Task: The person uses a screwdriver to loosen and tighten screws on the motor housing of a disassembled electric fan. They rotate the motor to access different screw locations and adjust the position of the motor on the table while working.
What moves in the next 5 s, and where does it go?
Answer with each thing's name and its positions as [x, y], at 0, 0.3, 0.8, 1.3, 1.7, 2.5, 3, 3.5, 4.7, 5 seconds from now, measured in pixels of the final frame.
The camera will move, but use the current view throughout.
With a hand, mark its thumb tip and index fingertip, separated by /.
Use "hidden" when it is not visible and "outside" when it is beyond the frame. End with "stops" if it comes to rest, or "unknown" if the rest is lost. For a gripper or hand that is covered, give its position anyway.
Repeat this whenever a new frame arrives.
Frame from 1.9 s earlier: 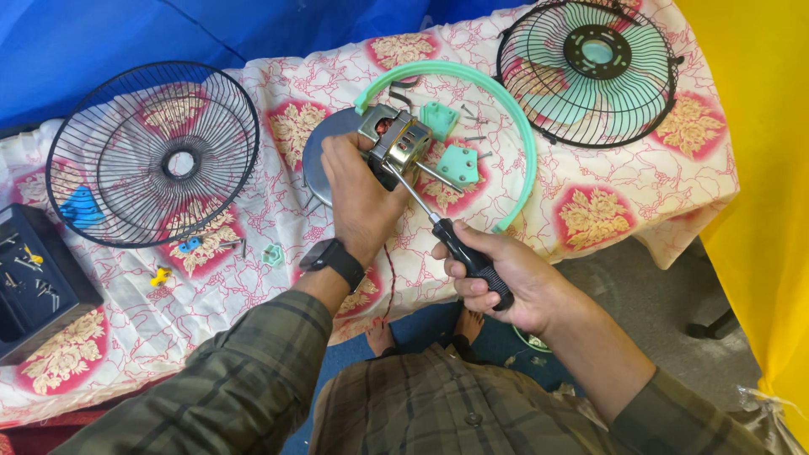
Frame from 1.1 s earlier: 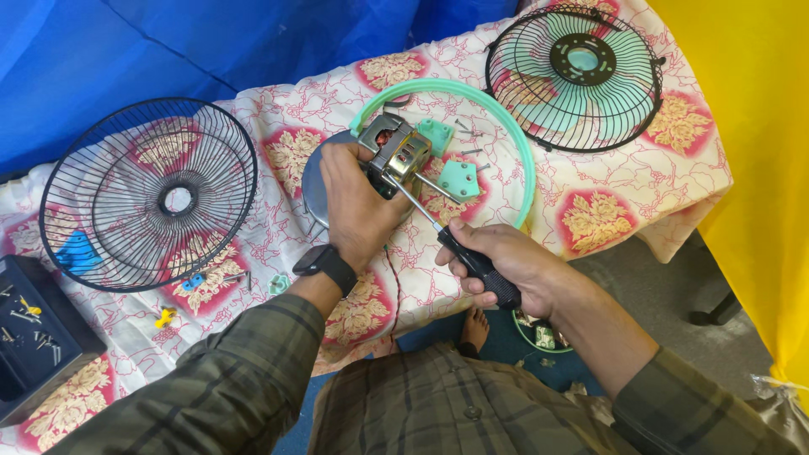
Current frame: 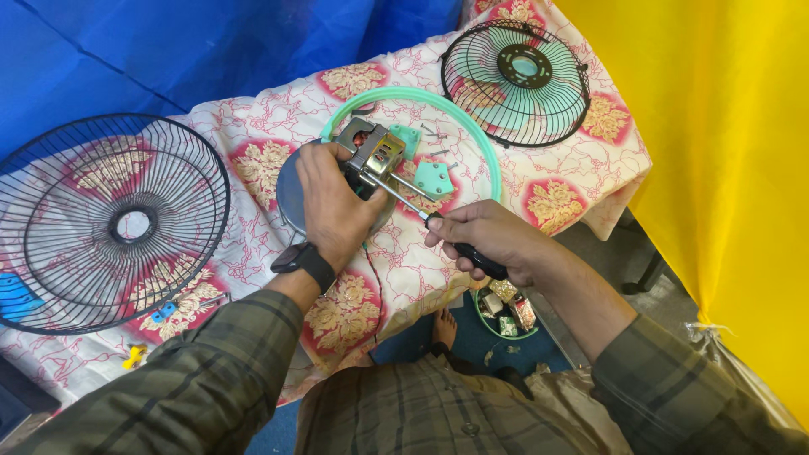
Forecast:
black-handled screwdriver: [434, 222] [440, 219] [435, 220] [440, 221] [445, 222] [441, 243] [440, 240] [448, 234] [438, 237] [439, 235]
left hand: [381, 188]/[342, 155] [385, 184]/[339, 159] [384, 184]/[339, 158] [383, 192]/[342, 163] [390, 190]/[350, 169] [387, 198]/[348, 166] [394, 194]/[353, 157] [389, 194]/[349, 163] stops
right hand: [430, 222]/[427, 245] [434, 227]/[454, 230] [429, 219]/[447, 245] [438, 226]/[441, 240] [440, 231]/[446, 226] [436, 231]/[430, 264] [426, 241]/[432, 265] [443, 251]/[457, 235] [433, 252]/[443, 238] [432, 250]/[437, 233]

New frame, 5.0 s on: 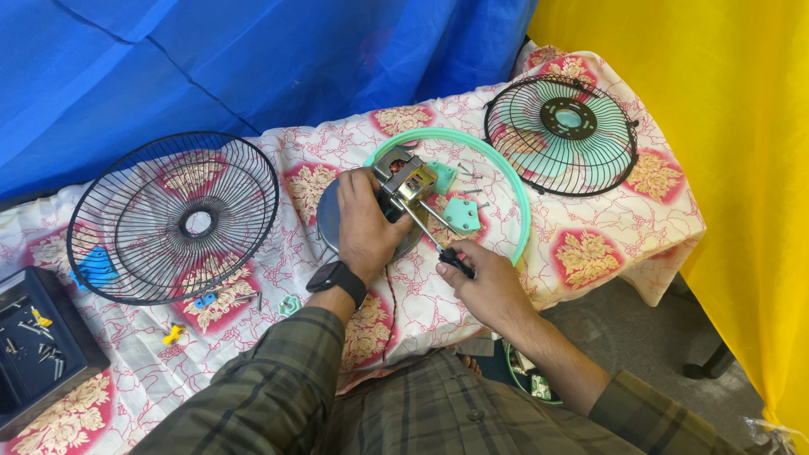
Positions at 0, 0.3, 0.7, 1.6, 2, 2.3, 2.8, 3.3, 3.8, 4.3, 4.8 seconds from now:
black-handled screwdriver: [447, 255] [459, 249] [460, 250] [461, 250] [452, 255] [456, 251] [453, 247] [456, 246] [455, 252] [470, 251] [472, 254]
metal fan motor with wires: [404, 177] [406, 178] [405, 180] [408, 179] [407, 180] [404, 178] [404, 179] [406, 175] [398, 179] [387, 176] [394, 181]
left hand: [411, 215]/[376, 184] [410, 216]/[376, 184] [413, 216]/[375, 186] [414, 217]/[376, 186] [414, 216]/[377, 185] [413, 216]/[376, 179] [412, 216]/[376, 180] [411, 211]/[380, 176] [406, 212]/[364, 170] [398, 203]/[367, 151] [399, 203]/[386, 150]
right hand: [439, 268]/[447, 255] [452, 258]/[458, 245] [456, 263]/[466, 257] [451, 261]/[460, 251] [443, 268]/[450, 254] [448, 263]/[456, 258] [444, 252]/[449, 268] [458, 235]/[437, 256] [451, 248]/[437, 265] [463, 248]/[446, 259] [467, 248]/[449, 259]

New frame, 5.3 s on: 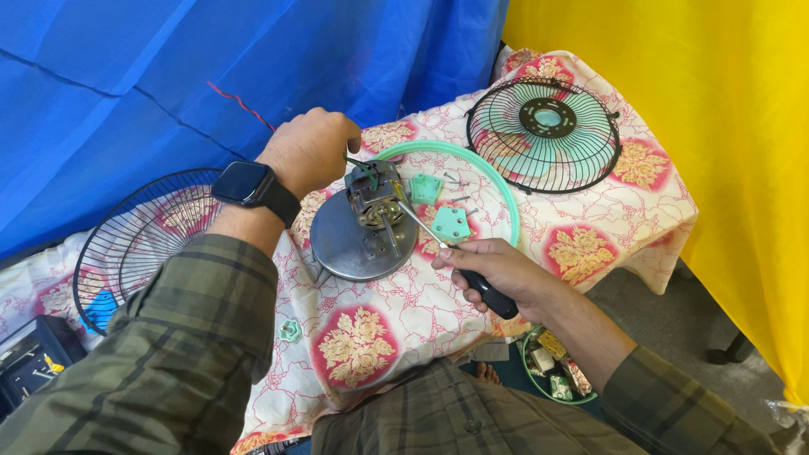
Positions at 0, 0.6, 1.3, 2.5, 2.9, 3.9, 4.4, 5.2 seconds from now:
black-handled screwdriver: [456, 259] [449, 266] [433, 258] stops
left hand: [333, 156]/[353, 148] [353, 206]/[347, 185] [379, 216]/[341, 186] [380, 218]/[345, 196] [380, 220]/[345, 196] stops
right hand: [447, 255]/[436, 270] [441, 262]/[430, 274] [423, 273]/[427, 271] [431, 269]/[435, 243] [432, 265]/[434, 243] [436, 275]/[452, 252] stops

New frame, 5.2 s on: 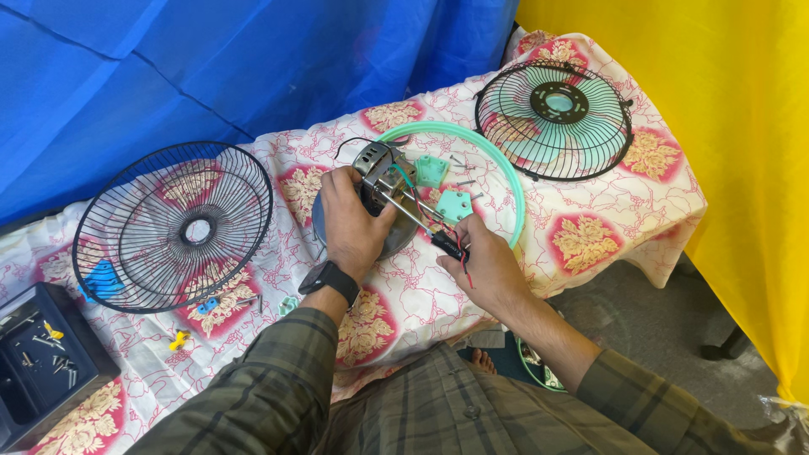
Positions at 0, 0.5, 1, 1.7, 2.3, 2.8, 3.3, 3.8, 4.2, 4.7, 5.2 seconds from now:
left hand: [392, 205]/[356, 176] [393, 204]/[358, 176] [392, 206]/[359, 178] [360, 181]/[356, 180] [360, 178]/[357, 171] [359, 170]/[356, 169] stops
right hand: [440, 262]/[460, 237] [448, 250]/[457, 246] [442, 252]/[464, 250] [445, 255]/[461, 244] [448, 236]/[455, 255] [442, 247]/[462, 235] [442, 245]/[463, 236] [444, 245]/[464, 235] [439, 247]/[461, 238] [437, 242]/[458, 238] [445, 243]/[449, 240]

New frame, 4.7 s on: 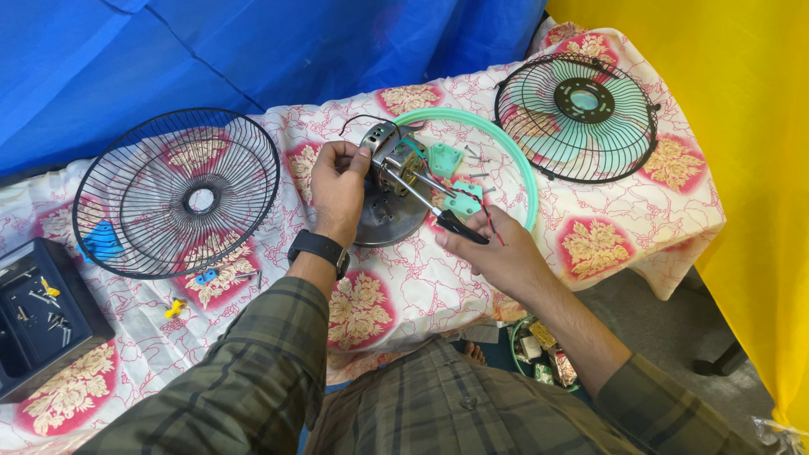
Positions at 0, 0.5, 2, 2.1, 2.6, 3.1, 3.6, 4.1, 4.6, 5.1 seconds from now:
left hand: [365, 150]/[360, 153] [367, 155]/[363, 152] [366, 151]/[363, 150] [365, 151]/[365, 150] [390, 184]/[368, 147] [398, 188]/[366, 149] [395, 185]/[366, 151] [399, 186]/[367, 152] [399, 185]/[365, 151] [398, 177]/[363, 149]
right hand: [445, 238]/[465, 235] [452, 239]/[456, 237] [450, 251]/[484, 232] [454, 241]/[482, 227] [453, 238]/[463, 228] [447, 243]/[461, 240] [445, 224]/[451, 247] [445, 223]/[467, 229] [440, 217]/[448, 241] [440, 214]/[450, 236]

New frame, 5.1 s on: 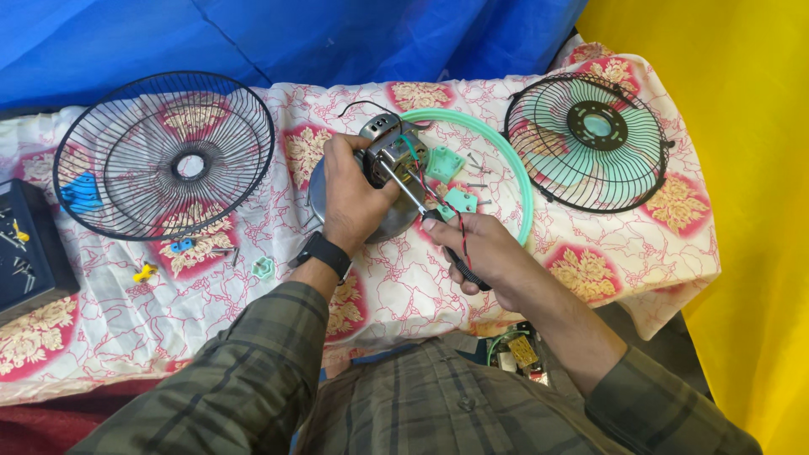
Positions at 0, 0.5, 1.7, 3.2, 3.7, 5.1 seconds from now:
black-handled screwdriver: [434, 220] [429, 219] [444, 230] [439, 229] [446, 232] [444, 242]
left hand: [394, 177]/[362, 144] [391, 179]/[361, 145] [401, 186]/[369, 147] [395, 194]/[364, 155] [397, 192]/[367, 153] [408, 195]/[372, 157]
right hand: [430, 222]/[437, 245] [429, 218]/[440, 254] [436, 238]/[457, 244] [420, 230]/[435, 254] [429, 215]/[445, 247] [438, 225]/[442, 255]

